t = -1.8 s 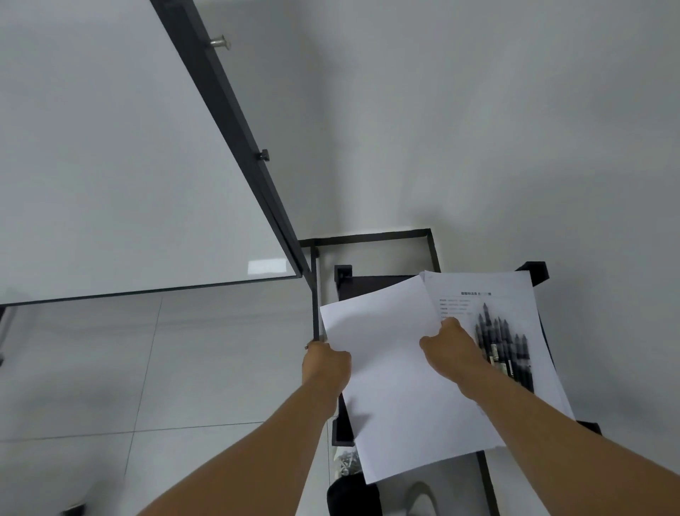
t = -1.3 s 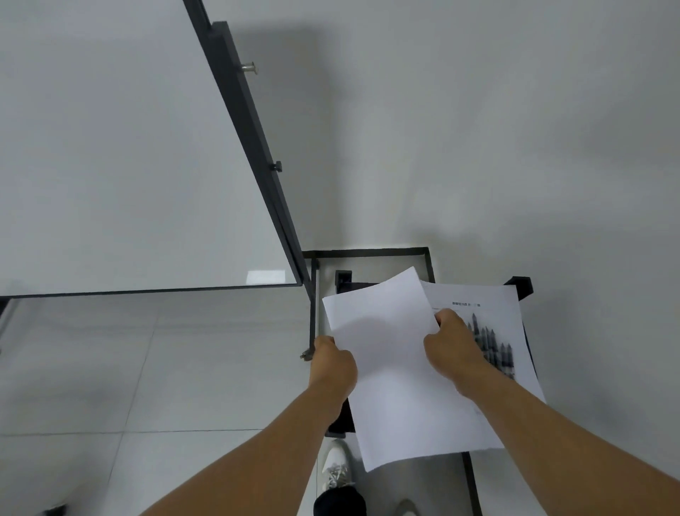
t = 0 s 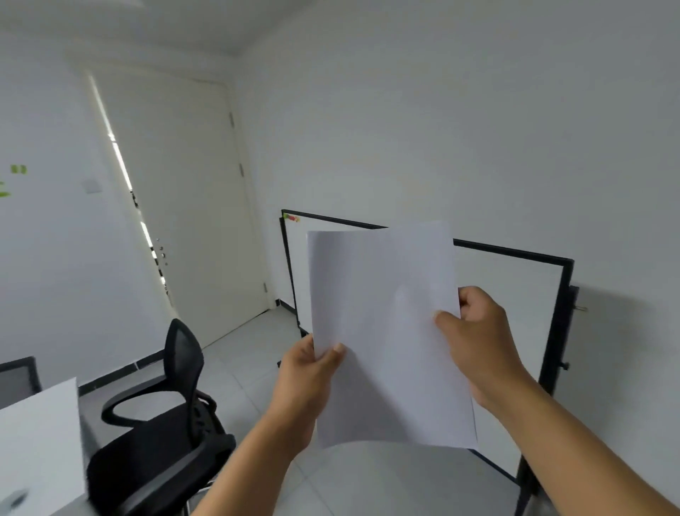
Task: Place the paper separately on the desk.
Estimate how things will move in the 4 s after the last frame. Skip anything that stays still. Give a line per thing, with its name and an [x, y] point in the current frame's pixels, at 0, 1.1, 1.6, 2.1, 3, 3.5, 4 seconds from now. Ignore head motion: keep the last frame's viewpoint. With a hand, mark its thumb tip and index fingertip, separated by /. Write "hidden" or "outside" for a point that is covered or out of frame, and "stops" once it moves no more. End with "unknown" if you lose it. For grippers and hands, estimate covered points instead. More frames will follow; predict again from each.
stack of white paper: [388, 335] [187, 266] [154, 259] [104, 260] [19, 336] [31, 390] [46, 413]
left hand: [338, 351]/[347, 350] [156, 280]/[163, 275] [127, 273]/[132, 268] [80, 276]/[83, 271] [10, 354]/[10, 350] [24, 408]/[16, 408] [41, 433]/[40, 431]
right hand: [444, 320]/[440, 311] [218, 258]/[217, 260] [183, 253]/[183, 255] [130, 252]/[126, 250] [32, 322]/[27, 321] [33, 373]/[29, 376] [44, 397]/[43, 395]

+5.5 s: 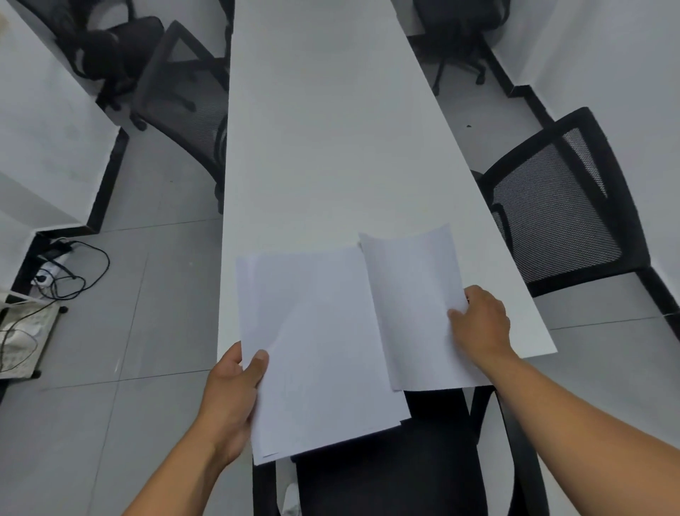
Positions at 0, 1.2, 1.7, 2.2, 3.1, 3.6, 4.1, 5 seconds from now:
stack of white paper: [317, 351] [336, 337] [287, 366] [47, 392] outside outside [87, 56] [238, 124]
white paper sheet: [423, 311] [413, 298] stops
left hand: [263, 353]/[273, 340] [266, 342]/[278, 326] [199, 379]/[215, 356] outside outside outside [66, 23]/[88, 38] [235, 94]/[240, 107]
right hand: [456, 313]/[462, 309] [424, 289]/[418, 321] [359, 347]/[341, 343] [121, 379]/[102, 378] outside [24, 20]/[15, 20] [109, 59]/[110, 56] [251, 153]/[242, 158]

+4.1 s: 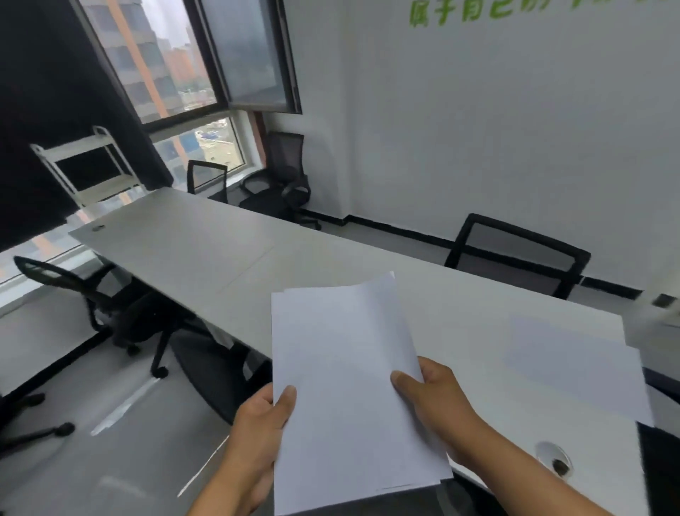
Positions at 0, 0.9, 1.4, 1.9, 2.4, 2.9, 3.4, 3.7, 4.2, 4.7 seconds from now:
stack of white paper: [351, 394] [380, 356] [367, 358] [328, 337] [314, 327] [321, 334] [309, 318] [292, 305] [263, 317] [223, 299]
left hand: [294, 388]/[306, 386] [345, 340]/[353, 346] [336, 338]/[343, 344] [308, 322]/[314, 327] [290, 310]/[297, 315] [295, 317]/[303, 323] [283, 303]/[292, 308] [267, 291]/[277, 295] [231, 301]/[244, 304] [200, 285]/[211, 289]
right hand: [398, 373]/[387, 372] [417, 365]/[436, 371] [408, 376]/[418, 386] [427, 394]/[425, 400] [426, 391]/[428, 399] [422, 388]/[433, 395] [352, 321]/[343, 340] [316, 314]/[330, 329] [294, 326]/[299, 342] [246, 304]/[245, 315]

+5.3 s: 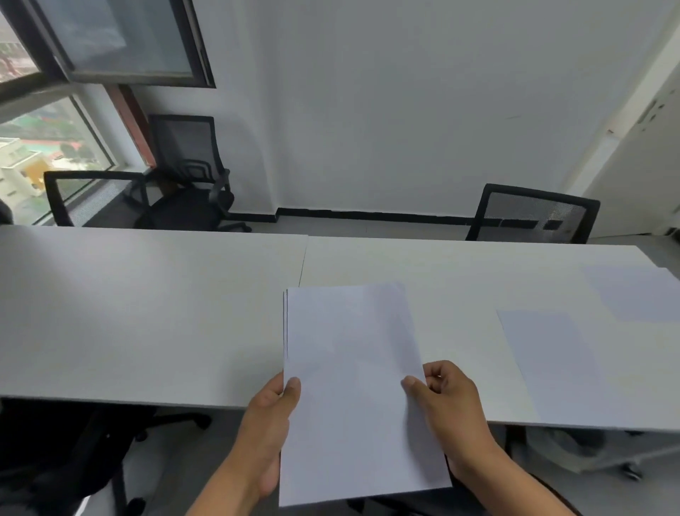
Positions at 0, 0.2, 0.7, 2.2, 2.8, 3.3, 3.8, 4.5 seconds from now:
stack of white paper: [356, 392] [361, 389] [356, 363] [333, 354] [328, 340] [246, 343] [158, 359] [193, 349]
white paper sheet: hidden hidden [381, 371] [410, 374] stops
left hand: [294, 383]/[312, 379] [299, 383]/[316, 379] [315, 354]/[329, 351] [293, 342]/[306, 344] [286, 332]/[300, 334] [197, 342]/[214, 339] [97, 357]/[122, 357] [139, 341]/[158, 344]
right hand: [408, 380]/[413, 382] [411, 379]/[410, 390] [421, 354]/[425, 369] [443, 368]/[449, 376] [387, 324]/[389, 349] [290, 335]/[304, 345] [207, 350]/[214, 356] [243, 341]/[242, 352]

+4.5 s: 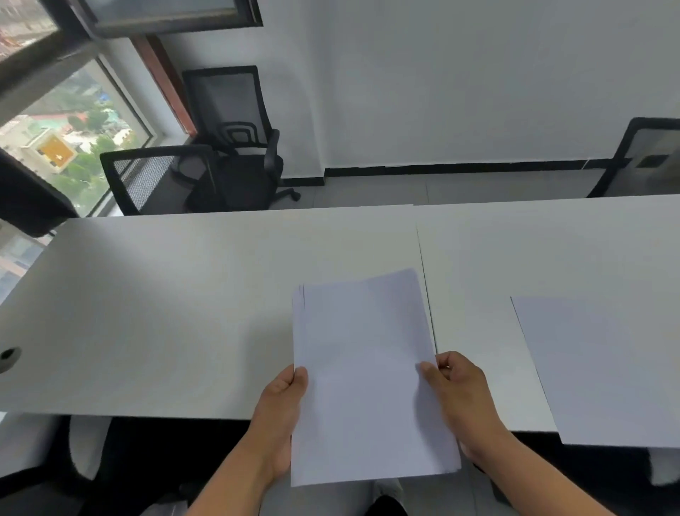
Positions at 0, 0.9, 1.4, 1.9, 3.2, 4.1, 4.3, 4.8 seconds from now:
stack of white paper: [369, 378] [321, 364] [310, 352] [314, 355] [182, 362] [171, 363] [174, 362] [131, 361]
white paper sheet: hidden [406, 375] [421, 376] [425, 373] [439, 368] stops
left hand: [303, 373]/[323, 372] [288, 357]/[301, 355] [267, 345]/[281, 344] [267, 348]/[281, 346] [132, 363]/[152, 361] [124, 367]/[140, 373] [126, 365]/[144, 365] [106, 361]/[116, 356]
right hand: [426, 364]/[429, 378] [456, 358]/[462, 373] [458, 362]/[464, 376] [455, 363]/[473, 368] [230, 349]/[238, 358] [209, 352]/[216, 367] [220, 353]/[226, 366] [252, 350]/[254, 364]

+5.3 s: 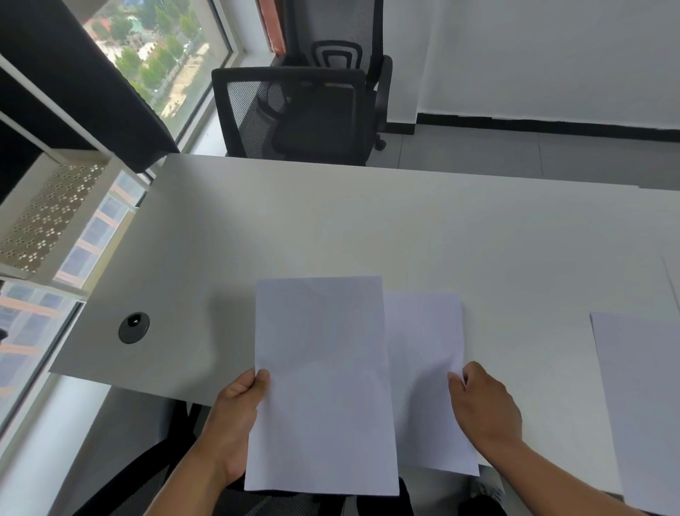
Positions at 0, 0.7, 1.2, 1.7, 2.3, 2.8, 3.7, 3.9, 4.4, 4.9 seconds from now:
stack of white paper: [321, 381] [334, 390] [355, 384] [551, 369] hidden hidden hidden hidden hidden hidden
white paper sheet: [427, 378] [431, 373] [448, 382] [448, 382] hidden hidden hidden hidden hidden hidden
left hand: [270, 375]/[288, 372] [280, 379]/[297, 376] [301, 373]/[318, 370] [466, 328]/[495, 330] unknown
right hand: [462, 373]/[470, 394] [451, 384]/[475, 384] [442, 352]/[436, 385] [634, 383]/[619, 384] unknown

